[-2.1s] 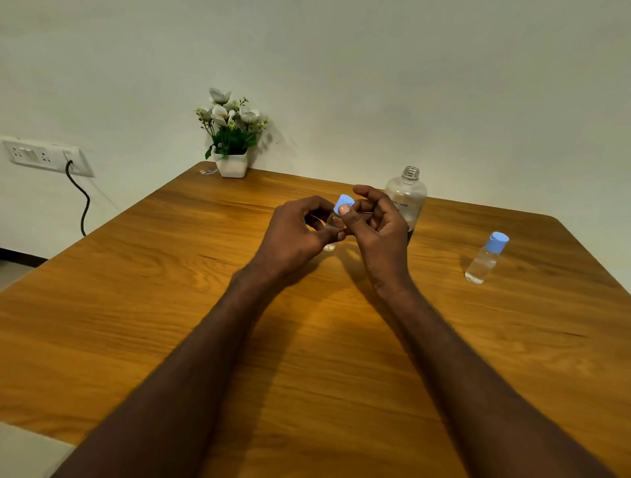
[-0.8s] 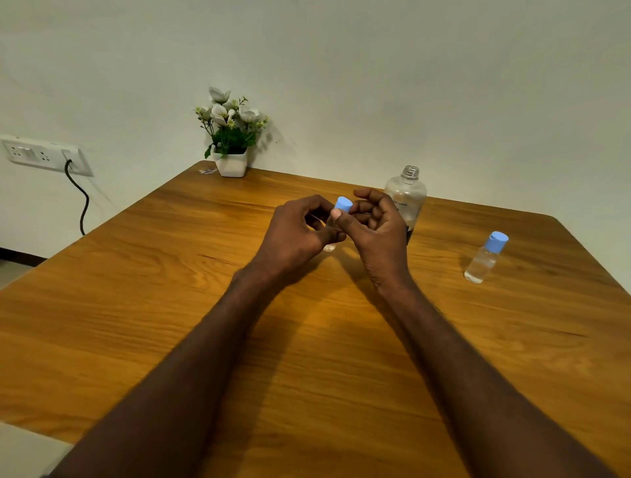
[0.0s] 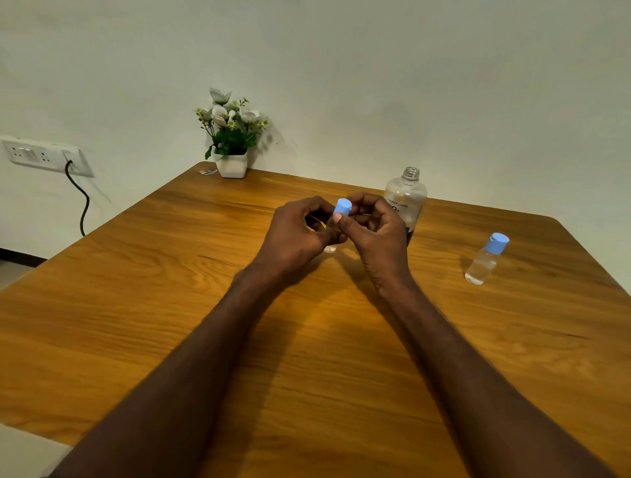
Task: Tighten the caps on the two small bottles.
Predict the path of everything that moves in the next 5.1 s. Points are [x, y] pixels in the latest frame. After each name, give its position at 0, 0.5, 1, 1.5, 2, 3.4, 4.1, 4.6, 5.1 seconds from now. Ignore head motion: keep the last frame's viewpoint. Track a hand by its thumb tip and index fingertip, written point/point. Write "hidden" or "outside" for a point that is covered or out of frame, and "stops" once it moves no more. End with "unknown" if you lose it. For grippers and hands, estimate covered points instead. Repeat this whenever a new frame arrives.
small clear bottle with light blue cap: [336, 225] [336, 226] [337, 226] [336, 226] [336, 225] [321, 205] [321, 209] [342, 205] [434, 251]
left hand: [344, 233]/[340, 218] [345, 233]/[340, 220] [345, 233]/[340, 220] [345, 234]/[339, 221] [344, 232]/[338, 220] [320, 188]/[317, 201] [308, 183]/[316, 189] [341, 210]/[345, 195] [415, 254]/[423, 242]
right hand: [338, 217]/[351, 199] [337, 217]/[351, 203] [337, 218]/[349, 201] [338, 217]/[350, 202] [335, 217]/[351, 199] [323, 223]/[326, 207] [339, 221]/[321, 219] [361, 208]/[336, 223] [420, 264]/[422, 257]

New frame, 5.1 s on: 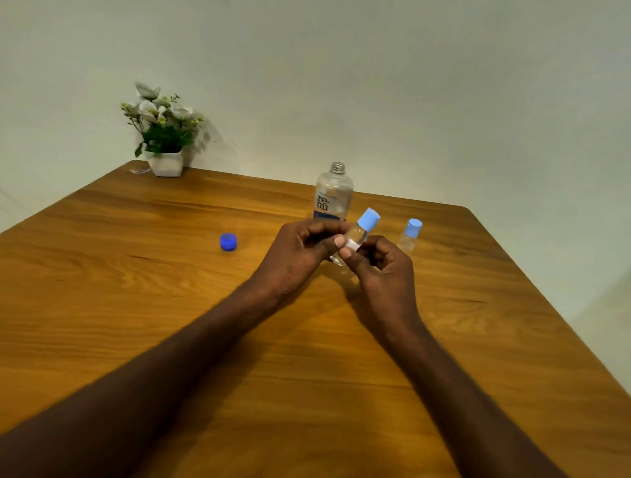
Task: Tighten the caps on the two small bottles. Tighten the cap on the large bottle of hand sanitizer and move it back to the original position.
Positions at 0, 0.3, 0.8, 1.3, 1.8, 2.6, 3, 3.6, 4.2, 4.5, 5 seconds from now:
small clear bottle with light blue cap: [356, 236] [366, 245] [380, 238] stops
large clear bottle with blue label: [332, 198] [332, 198] [332, 198] [332, 198] [332, 198] [332, 198] [332, 198] [332, 198] [318, 209] stops
dark blue bottle cap: [229, 241] [229, 241] [229, 241] [229, 241] [229, 241] [229, 241] [239, 216] [355, 137] [326, 164] stops
left hand: [340, 239]/[348, 229] [370, 260]/[371, 244] [387, 245]/[378, 232] [388, 244]/[379, 238] [381, 262]/[367, 239] [190, 250]/[195, 240] [202, 234]/[204, 215] [337, 222]/[310, 183] [326, 232]/[314, 199] stops
right hand: [344, 248]/[347, 241] [368, 255]/[368, 247] [409, 258]/[433, 244] [394, 248]/[398, 244] [400, 265]/[416, 255] [220, 243]/[229, 215] [221, 213]/[234, 207] [355, 134]/[360, 135] [334, 163]/[330, 149] [324, 170]/[329, 152] [321, 168]/[326, 150]

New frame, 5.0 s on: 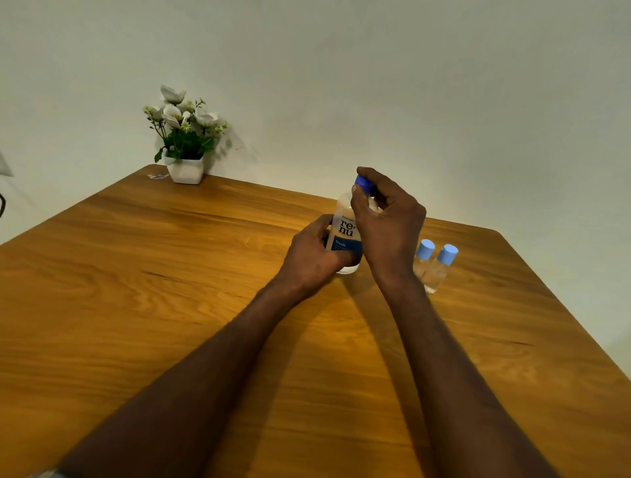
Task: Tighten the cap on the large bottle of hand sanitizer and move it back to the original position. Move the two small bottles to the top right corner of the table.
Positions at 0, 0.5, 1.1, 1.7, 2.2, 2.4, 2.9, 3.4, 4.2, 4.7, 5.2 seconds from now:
large clear bottle with blue label: [347, 230] [347, 229] [336, 222] [291, 202] [250, 169] [246, 163] stops
dark blue bottle cap: [364, 184] [364, 183] [345, 178] [297, 159] [251, 131] [247, 126] [244, 123] stops
left hand: [357, 255]/[344, 219] [355, 254]/[342, 219] [335, 250]/[323, 213] [217, 224]/[205, 212] [222, 214]/[212, 205] [224, 211]/[212, 203] [225, 212]/[212, 202] [225, 212]/[213, 204] [331, 280]/[338, 273] [378, 277]/[370, 262] [376, 276]/[375, 284]
right hand: [359, 187]/[365, 168] [356, 192]/[378, 165] [318, 220]/[364, 186] [270, 211]/[305, 192] [232, 179]/[260, 170] [230, 172]/[256, 170] [229, 169]/[258, 170] [224, 189]/[260, 180] [374, 268]/[382, 260] [437, 266]/[491, 246] [428, 280]/[446, 257]

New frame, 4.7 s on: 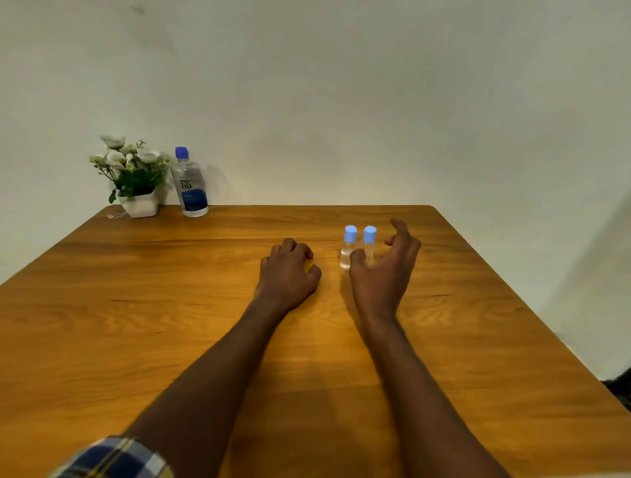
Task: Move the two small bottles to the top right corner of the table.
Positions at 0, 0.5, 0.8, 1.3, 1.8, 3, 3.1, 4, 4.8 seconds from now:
small clear bottle with light blue cap: [348, 247] [348, 247] [348, 247] [348, 247] [348, 247] [348, 247] [348, 247] [375, 199] [388, 193]
small clear bottle with light blue cap: [368, 246] [366, 248] [380, 241] [409, 209] [404, 195] stops
left hand: [318, 264]/[311, 253] [313, 264]/[315, 271] [311, 259]/[316, 261] [334, 229]/[341, 219] [342, 219]/[340, 213] [330, 233]/[334, 225] [328, 236]/[331, 226] [334, 227]/[332, 218] [335, 225]/[334, 216]
right hand: [357, 245]/[393, 221] [360, 258]/[372, 237] [375, 248]/[384, 231] [405, 214]/[409, 202] [394, 204]/[411, 193] [362, 252]/[356, 227] [352, 259]/[357, 227] [372, 206]/[382, 199] [383, 200]/[399, 198]

